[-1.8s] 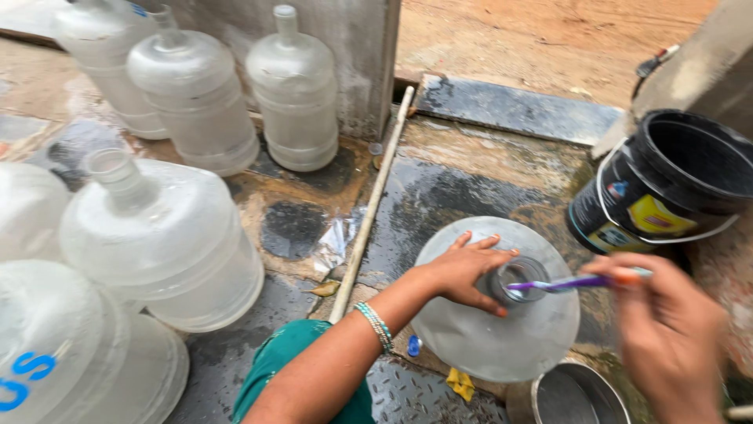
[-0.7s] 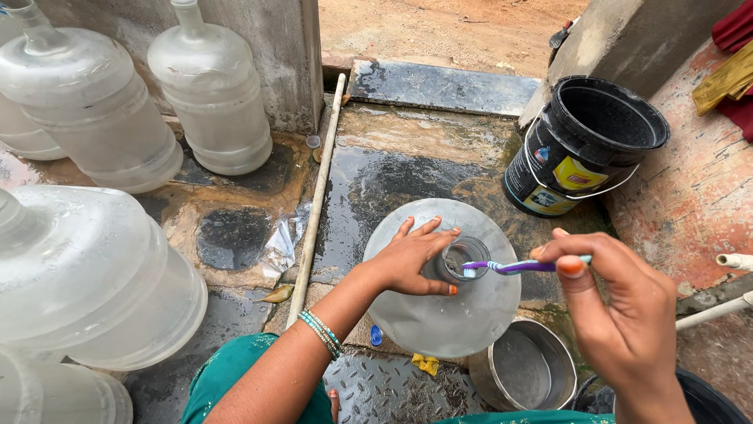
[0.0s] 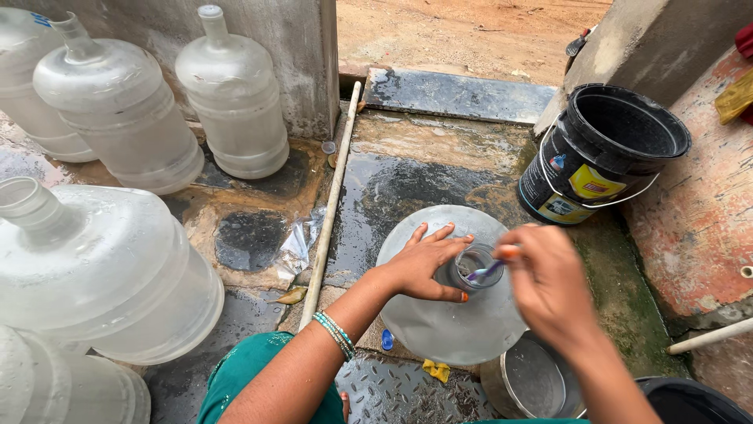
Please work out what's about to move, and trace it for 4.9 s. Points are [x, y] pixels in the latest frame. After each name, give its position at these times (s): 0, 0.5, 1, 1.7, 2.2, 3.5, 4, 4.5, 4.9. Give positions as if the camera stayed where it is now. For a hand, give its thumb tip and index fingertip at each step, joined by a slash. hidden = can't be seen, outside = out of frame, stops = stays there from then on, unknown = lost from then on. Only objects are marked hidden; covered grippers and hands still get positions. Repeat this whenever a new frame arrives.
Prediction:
purple toothbrush: [491, 269] [496, 268] [492, 256] [487, 292] [478, 271] [472, 293] [484, 280] [477, 278] [512, 285]
large translucent water jug: [456, 284] [457, 285] [455, 289] [460, 300] [459, 288] [438, 298] [443, 291] stops
left hand: [462, 304]/[469, 243] [461, 305]/[472, 243] [448, 314]/[473, 246] [447, 328]/[487, 269] [497, 307]/[485, 249] [462, 327]/[481, 289] [467, 320]/[488, 280] [470, 314]/[489, 269] [470, 309]/[488, 270]
right hand: [508, 249]/[504, 253] [514, 254]/[504, 255] [507, 243]/[499, 242] [487, 278]/[493, 273] [487, 252]/[483, 248] [478, 288]/[476, 277] [491, 256]/[488, 264] [487, 264]/[488, 264] [540, 272]/[527, 269]

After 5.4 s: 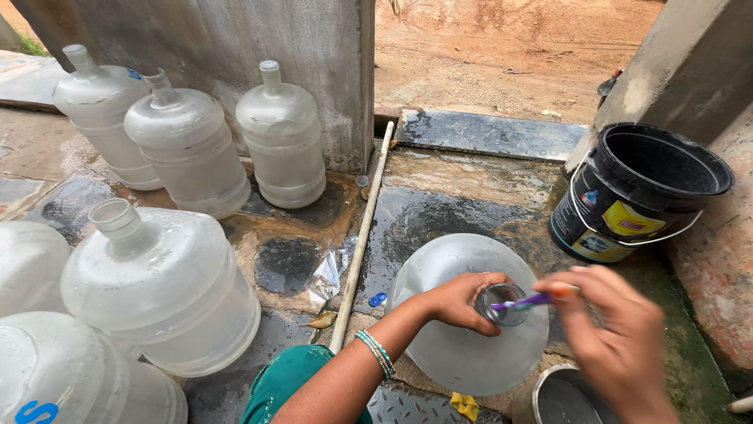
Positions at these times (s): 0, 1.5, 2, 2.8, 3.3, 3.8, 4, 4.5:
purple toothbrush: [529, 300] [547, 283] [540, 279] [517, 284] [530, 291] [528, 286] [511, 289] [510, 291]
left hand: [494, 334]/[514, 295] [493, 320]/[504, 283] [492, 319]/[504, 282] [500, 312]/[500, 267] [499, 336]/[511, 291] [504, 330]/[510, 289] [506, 331]/[508, 293] [511, 334]/[509, 297]
right hand: [554, 285]/[544, 285] [568, 267]/[551, 268] [561, 260]/[546, 260] [536, 273]/[522, 273] [554, 275]/[539, 278] [549, 271]/[535, 271] [530, 273]/[517, 273] [523, 274]/[513, 278]

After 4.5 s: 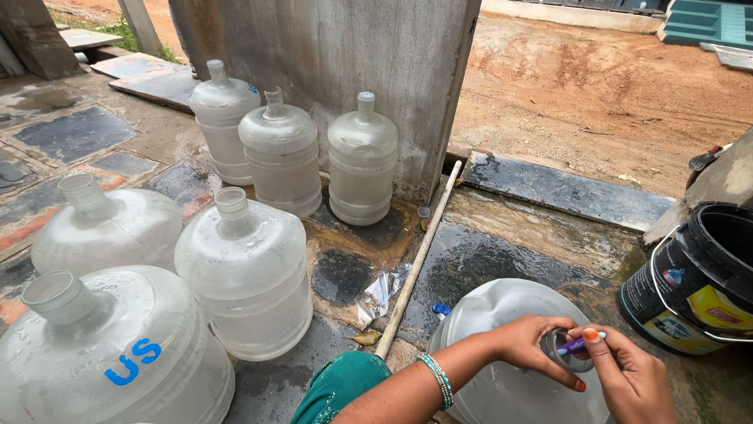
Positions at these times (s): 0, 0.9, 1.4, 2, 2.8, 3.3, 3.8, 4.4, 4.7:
purple toothbrush: [574, 345] [571, 340] [575, 339] [571, 338] [578, 332] [559, 334] [555, 336] [560, 331] [618, 334]
left hand: [571, 388]/[571, 352] [566, 380]/[568, 344] [564, 376]/[569, 339] [562, 370]/[569, 336] [560, 374]/[567, 338] [555, 382]/[570, 340] [554, 389]/[572, 347] [555, 375]/[563, 340] [556, 374]/[562, 338]
right hand: [591, 331]/[578, 334] [587, 329]/[572, 331] [606, 337]/[589, 329] [597, 334]/[580, 330] [601, 321]/[584, 320] [581, 321]/[566, 318] [575, 320]/[562, 323] [579, 318]/[561, 322] [671, 318]/[637, 319]

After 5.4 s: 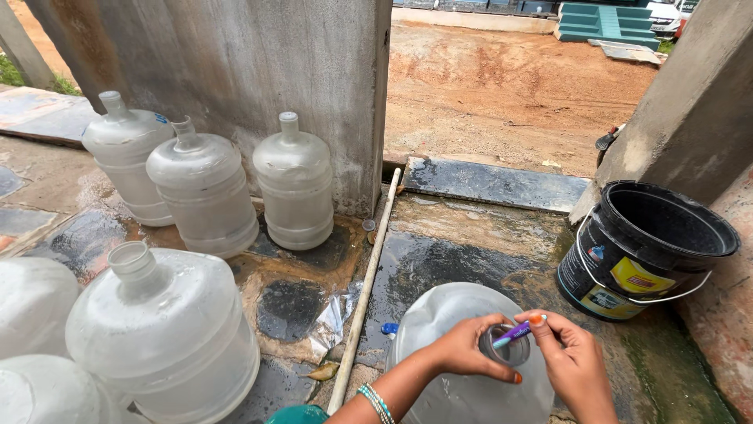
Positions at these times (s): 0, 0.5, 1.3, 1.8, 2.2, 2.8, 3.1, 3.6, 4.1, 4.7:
purple toothbrush: [515, 332] [516, 333] [511, 342] [513, 347] [519, 346] [547, 335] [518, 336] [530, 354] [550, 355] [548, 348]
large translucent water jug: [473, 358] [476, 354] [468, 372] [473, 368] [473, 369] [474, 371] [470, 368] [470, 384] [479, 382] [482, 375]
left hand: [513, 383]/[514, 340] [512, 388]/[511, 354] outside [507, 394]/[509, 341] [514, 386]/[506, 336] [513, 386]/[505, 334] [515, 393]/[509, 343] [516, 405]/[516, 353] [515, 401]/[515, 356] [515, 394]/[511, 341]
right hand: [533, 317]/[521, 319] [537, 317]/[524, 320] [504, 344]/[501, 342] [531, 337]/[523, 331] [542, 334]/[532, 329] [584, 325]/[569, 322] [542, 331]/[532, 323] [544, 335]/[533, 341] [579, 338]/[562, 334] [586, 334]/[566, 331]

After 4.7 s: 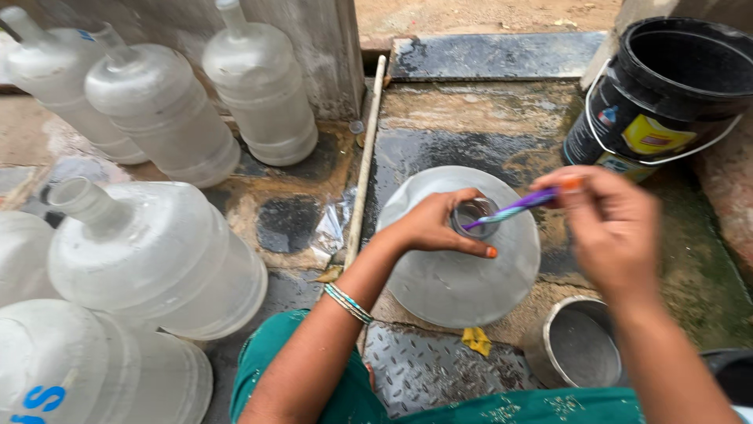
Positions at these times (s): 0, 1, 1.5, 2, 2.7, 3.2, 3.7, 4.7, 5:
purple toothbrush: [518, 206] [514, 199] [542, 186] [544, 186] [480, 203] [495, 202] [500, 208] [509, 213] [479, 215]
right hand: [559, 182]/[539, 185] [543, 169]/[527, 176] [568, 148]/[549, 160] [593, 140]/[570, 154] [510, 187]/[496, 182] [528, 176]/[512, 181] [538, 173]/[520, 180] [547, 182]/[526, 191] [491, 183]/[482, 192]

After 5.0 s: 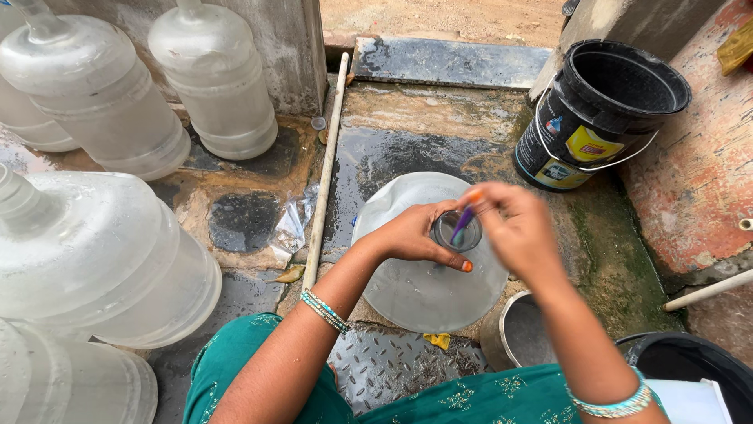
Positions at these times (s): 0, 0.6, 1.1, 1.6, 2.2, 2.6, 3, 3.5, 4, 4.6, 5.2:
purple toothbrush: [464, 220] [466, 219] [458, 224] [474, 218] [459, 232] [485, 227] [500, 228] [488, 231] [474, 235] [465, 213] [486, 238]
large translucent water jug: [431, 252] [429, 251] [429, 253] [436, 255] [437, 256] [438, 256] [439, 256] [442, 259] [442, 258] [442, 246] [431, 269]
left hand: [464, 271]/[467, 226] [462, 270]/[465, 227] [462, 273]/[470, 223] [469, 273]/[471, 232] [466, 273]/[474, 230] [465, 273]/[471, 229] [467, 274]/[470, 233] [470, 283]/[476, 237] [469, 283]/[475, 244] [477, 252]/[469, 201] [450, 288]/[477, 245]
right hand: [477, 190]/[466, 198] [484, 192]/[474, 200] [464, 196]/[458, 205] [490, 186]/[479, 200] [465, 193]/[461, 202] [507, 197]/[495, 209] [529, 197]/[510, 212] [504, 200]/[492, 215] [482, 208]/[474, 219] [469, 207]/[468, 215] [508, 204]/[497, 207]

